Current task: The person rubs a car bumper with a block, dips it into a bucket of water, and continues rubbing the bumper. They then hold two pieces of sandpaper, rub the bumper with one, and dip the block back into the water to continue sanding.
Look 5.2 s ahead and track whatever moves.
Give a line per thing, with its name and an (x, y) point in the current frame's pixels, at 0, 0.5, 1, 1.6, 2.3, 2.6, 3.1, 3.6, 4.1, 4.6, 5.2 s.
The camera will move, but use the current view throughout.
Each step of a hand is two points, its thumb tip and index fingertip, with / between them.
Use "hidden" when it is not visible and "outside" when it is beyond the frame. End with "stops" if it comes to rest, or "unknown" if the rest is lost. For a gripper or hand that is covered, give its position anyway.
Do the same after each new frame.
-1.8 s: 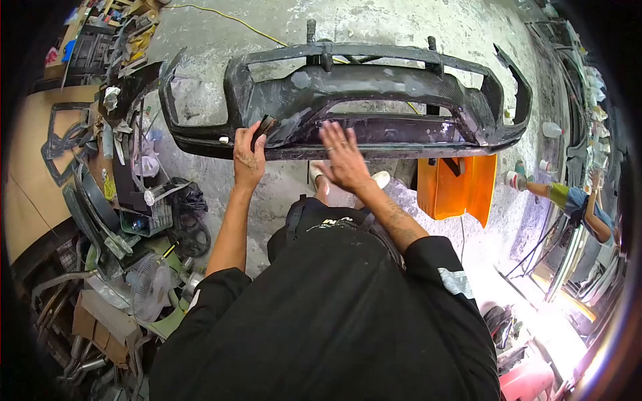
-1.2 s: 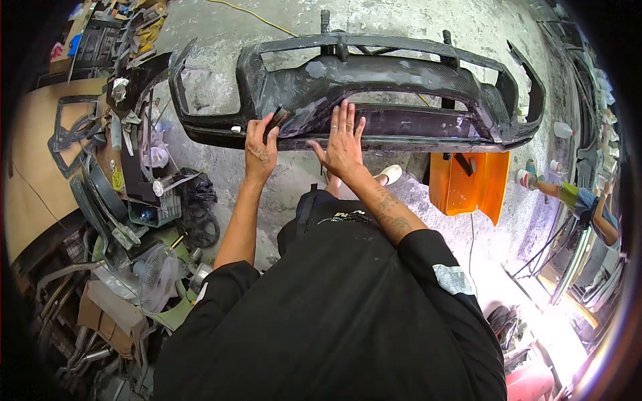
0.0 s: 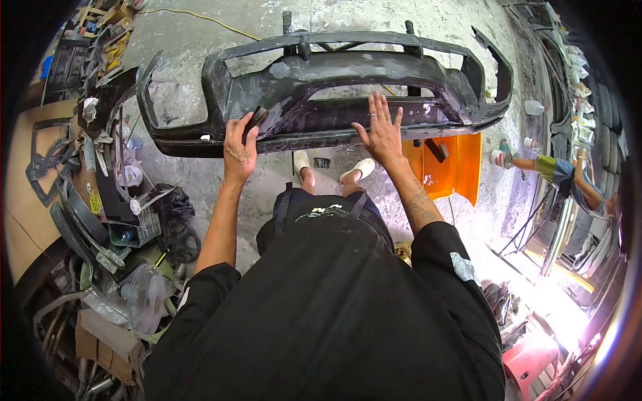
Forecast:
dark sanding block: (257, 119) (266, 129) (203, 197) (217, 232) (199, 180) (224, 143) (245, 173) (251, 174) (242, 188) (242, 223) (256, 214)
small white piece: (205, 137) (205, 137) (205, 137) (274, 114) (388, 95) (430, 96) (433, 101) (436, 102) (445, 104) (439, 102) (434, 100)
left hand: (253, 129)/(251, 115) (263, 140)/(261, 127) (204, 204)/(197, 195) (218, 235)/(214, 232) (200, 186)/(194, 179) (222, 151)/(215, 140) (247, 181)/(239, 171) (251, 182)/(244, 173) (244, 194)/(236, 186) (243, 227)/(236, 224) (258, 218)/(251, 214)

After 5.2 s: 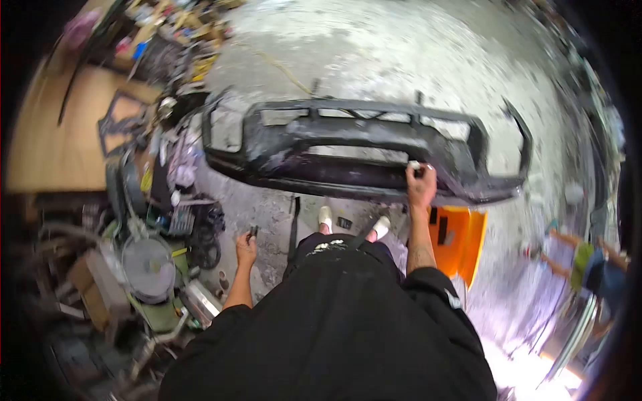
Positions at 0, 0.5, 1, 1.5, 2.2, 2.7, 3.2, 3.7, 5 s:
dark sanding block: (252, 233) (250, 246) (227, 234) (223, 257) (228, 170) (398, 156) (396, 163) (407, 159) (395, 164)
small white piece: (413, 164) (352, 163) (258, 167) (245, 165) (232, 163) stops
left hand: (252, 237)/(248, 232) (250, 251)/(247, 247) (226, 237)/(225, 235) (223, 257)/(224, 258) (227, 175)/(226, 167) (385, 168)/(399, 158) (382, 167)/(399, 162) (393, 168)/(409, 164) (387, 170)/(401, 165)
right hand: (410, 165)/(419, 167) (350, 166)/(359, 162) (255, 173)/(257, 165) (231, 164)/(231, 160) (333, 181)/(351, 169) (431, 183)/(431, 204) (433, 188)/(437, 202) stops

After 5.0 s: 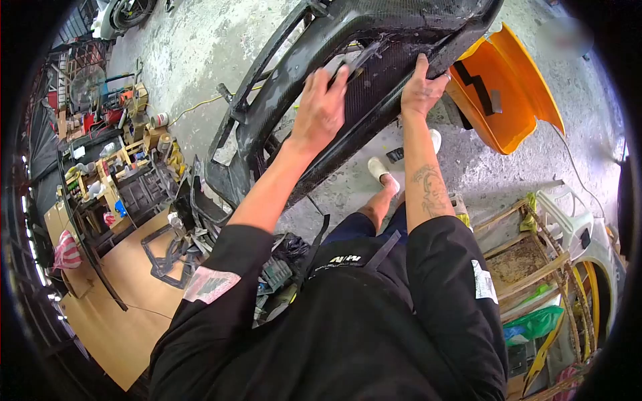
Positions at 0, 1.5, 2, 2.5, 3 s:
dark sanding block: (343, 72) (289, 114) (331, 67) (321, 77) (287, 113)
left hand: (345, 88)/(350, 66) (294, 128)/(287, 112) (340, 78)/(334, 64) (337, 83)/(330, 68) (293, 130)/(284, 113)

